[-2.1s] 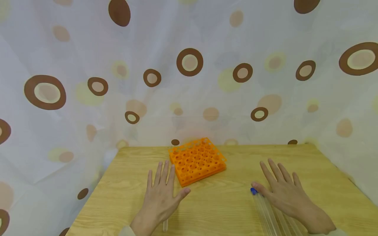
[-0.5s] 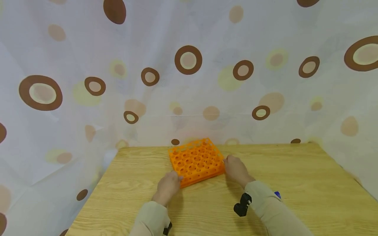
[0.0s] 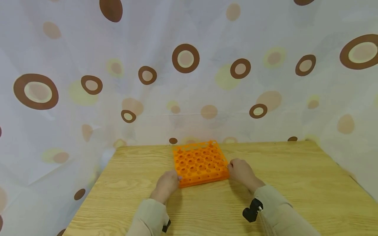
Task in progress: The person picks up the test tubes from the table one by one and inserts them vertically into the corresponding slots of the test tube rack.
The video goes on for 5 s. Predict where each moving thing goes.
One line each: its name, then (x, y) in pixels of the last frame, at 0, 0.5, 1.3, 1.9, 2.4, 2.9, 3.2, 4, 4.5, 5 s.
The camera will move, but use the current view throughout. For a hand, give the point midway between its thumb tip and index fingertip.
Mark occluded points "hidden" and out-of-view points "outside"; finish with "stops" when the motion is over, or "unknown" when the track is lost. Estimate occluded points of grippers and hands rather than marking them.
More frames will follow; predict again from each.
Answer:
orange test tube rack: (201, 164) (206, 168) (212, 178) (217, 190) (220, 197) stops
left hand: (185, 178) (187, 181) (190, 191) (192, 204) (193, 212) (197, 208) (199, 207) stops
right hand: (232, 167) (239, 174) (248, 189) (254, 204) (257, 213) (258, 215) (259, 215) (279, 200) (283, 205) (283, 203)

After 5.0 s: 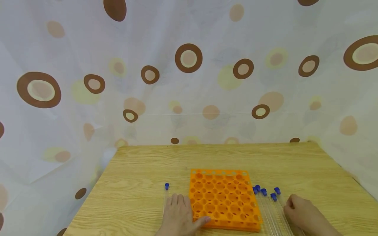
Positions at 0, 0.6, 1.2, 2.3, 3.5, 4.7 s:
clear test tube with blue cap: (286, 209) (283, 195) (265, 192) (259, 204) stops
right hand: (286, 204) (279, 185) (268, 184) (262, 199) (280, 194) (281, 207)

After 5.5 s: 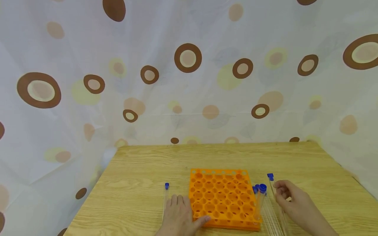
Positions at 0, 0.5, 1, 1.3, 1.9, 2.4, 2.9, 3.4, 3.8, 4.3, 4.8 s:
clear test tube with blue cap: (278, 203) (268, 187) (262, 187) (261, 189) (257, 194) stops
clear test tube with blue cap: (272, 212) (272, 212) (272, 212) (272, 212) (272, 212) (272, 212) (272, 212) (273, 213) (272, 212) (275, 208) (269, 190)
right hand: (274, 185) (272, 175) (266, 178) (264, 180) (260, 185) (264, 184) (272, 198) (270, 203) (271, 204) (271, 197) (266, 176)

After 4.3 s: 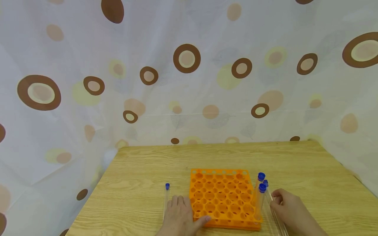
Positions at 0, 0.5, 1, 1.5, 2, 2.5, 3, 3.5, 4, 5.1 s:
clear test tube with blue cap: (275, 207) (269, 190) (259, 175) (253, 179) (251, 185) stops
clear test tube with blue cap: (266, 208) (266, 208) (266, 208) (266, 208) (266, 208) (266, 208) (266, 208) (266, 208) (268, 209) (265, 185)
right hand: (272, 196) (266, 176) (264, 166) (257, 172) (254, 176) (260, 178) (270, 195) (266, 201) (269, 201) (263, 175)

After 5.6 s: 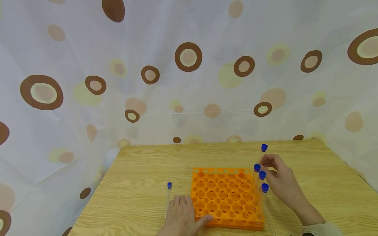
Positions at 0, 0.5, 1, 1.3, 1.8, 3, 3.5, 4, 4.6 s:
clear test tube with blue cap: (258, 168) (255, 171) (251, 175) stops
clear test tube with blue cap: (269, 210) (269, 210) (269, 210) (269, 210) (269, 210) (274, 211) (273, 209) (267, 182) (257, 160)
right hand: (261, 161) (258, 164) (256, 169) (257, 170) (267, 177) (267, 192) (267, 187) (264, 162) (263, 147)

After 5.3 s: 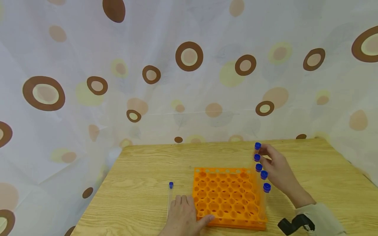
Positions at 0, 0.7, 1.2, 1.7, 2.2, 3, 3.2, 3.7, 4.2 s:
left hand: (206, 209) (206, 208) (206, 208) (206, 209) (206, 208) (206, 209) (206, 208) (201, 203) (173, 192)
right hand: (258, 152) (256, 155) (260, 158) (267, 183) (265, 206) (259, 212) stops

